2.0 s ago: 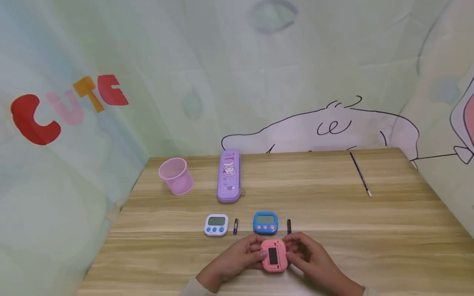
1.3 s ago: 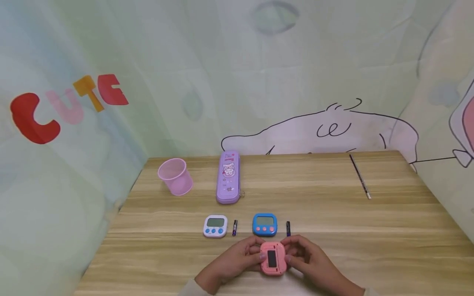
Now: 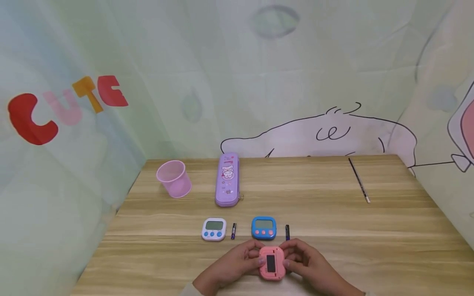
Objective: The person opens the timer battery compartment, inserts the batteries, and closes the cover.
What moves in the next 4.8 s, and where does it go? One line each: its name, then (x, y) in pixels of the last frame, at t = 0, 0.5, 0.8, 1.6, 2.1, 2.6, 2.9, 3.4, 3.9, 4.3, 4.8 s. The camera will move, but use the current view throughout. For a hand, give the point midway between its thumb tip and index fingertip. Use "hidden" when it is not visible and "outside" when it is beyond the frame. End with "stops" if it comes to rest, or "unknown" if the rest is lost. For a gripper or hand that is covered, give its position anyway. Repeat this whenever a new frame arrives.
pink digital timer: (272, 263) (272, 263) (272, 263) (272, 262) (272, 262) (272, 260) (275, 253) stops
left hand: (257, 253) (257, 254) (257, 254) (258, 251) (260, 248) (258, 246) (257, 244) (260, 249) stops
right hand: (272, 252) (272, 252) (272, 252) (270, 253) (267, 258) (266, 257) (269, 250) (274, 249) (275, 246) (275, 242) (272, 246)

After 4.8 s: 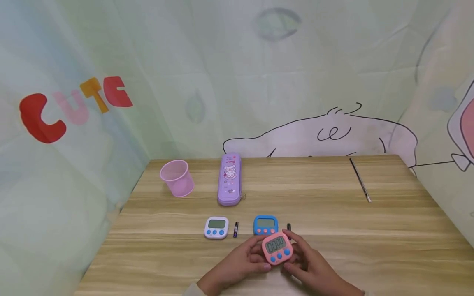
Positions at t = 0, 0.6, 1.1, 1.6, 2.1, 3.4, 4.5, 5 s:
pink digital timer: (277, 248) (277, 255) (278, 257) (285, 248) (302, 231) (320, 225) stops
left hand: (261, 247) (264, 252) (264, 254) (267, 246) (267, 235) (260, 221) (256, 224) (256, 224)
right hand: (274, 244) (273, 251) (271, 252) (278, 244) (295, 228) (313, 223) stops

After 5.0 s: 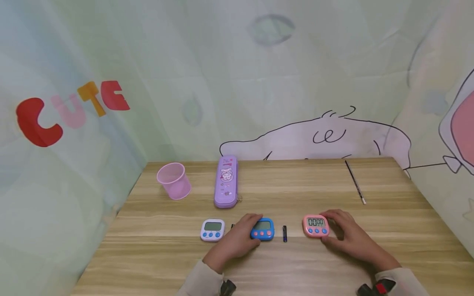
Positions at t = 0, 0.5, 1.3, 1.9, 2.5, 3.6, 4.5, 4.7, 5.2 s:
blue digital timer: (262, 229) (262, 229) (264, 229) (263, 227) (268, 227) (271, 242) stops
left hand: (252, 226) (252, 226) (253, 226) (254, 224) (258, 224) (260, 239) (255, 238) stops
right hand: (310, 225) (309, 225) (310, 223) (312, 219) (307, 219) (269, 239) (267, 242) stops

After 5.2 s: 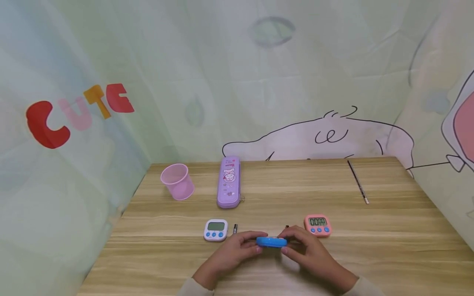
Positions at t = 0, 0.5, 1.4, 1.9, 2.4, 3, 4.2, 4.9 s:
blue digital timer: (272, 242) (272, 241) (269, 248) stops
right hand: (271, 242) (272, 243) (268, 253) (266, 247) (261, 243) (258, 238) stops

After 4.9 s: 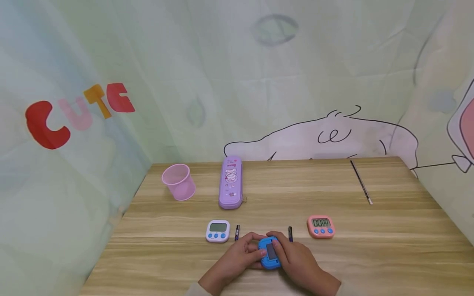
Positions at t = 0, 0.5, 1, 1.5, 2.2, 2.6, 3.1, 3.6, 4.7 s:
blue digital timer: (271, 252) (271, 253) (272, 254) (271, 254) (271, 251) (272, 250) (270, 247) (268, 245) (267, 243)
left hand: (258, 244) (257, 245) (258, 245) (258, 244) (257, 241) (257, 240) (255, 237) (254, 235) (253, 233)
right hand: (260, 237) (260, 238) (261, 239) (261, 239) (264, 235) (267, 232) (271, 238) (274, 256) (268, 270)

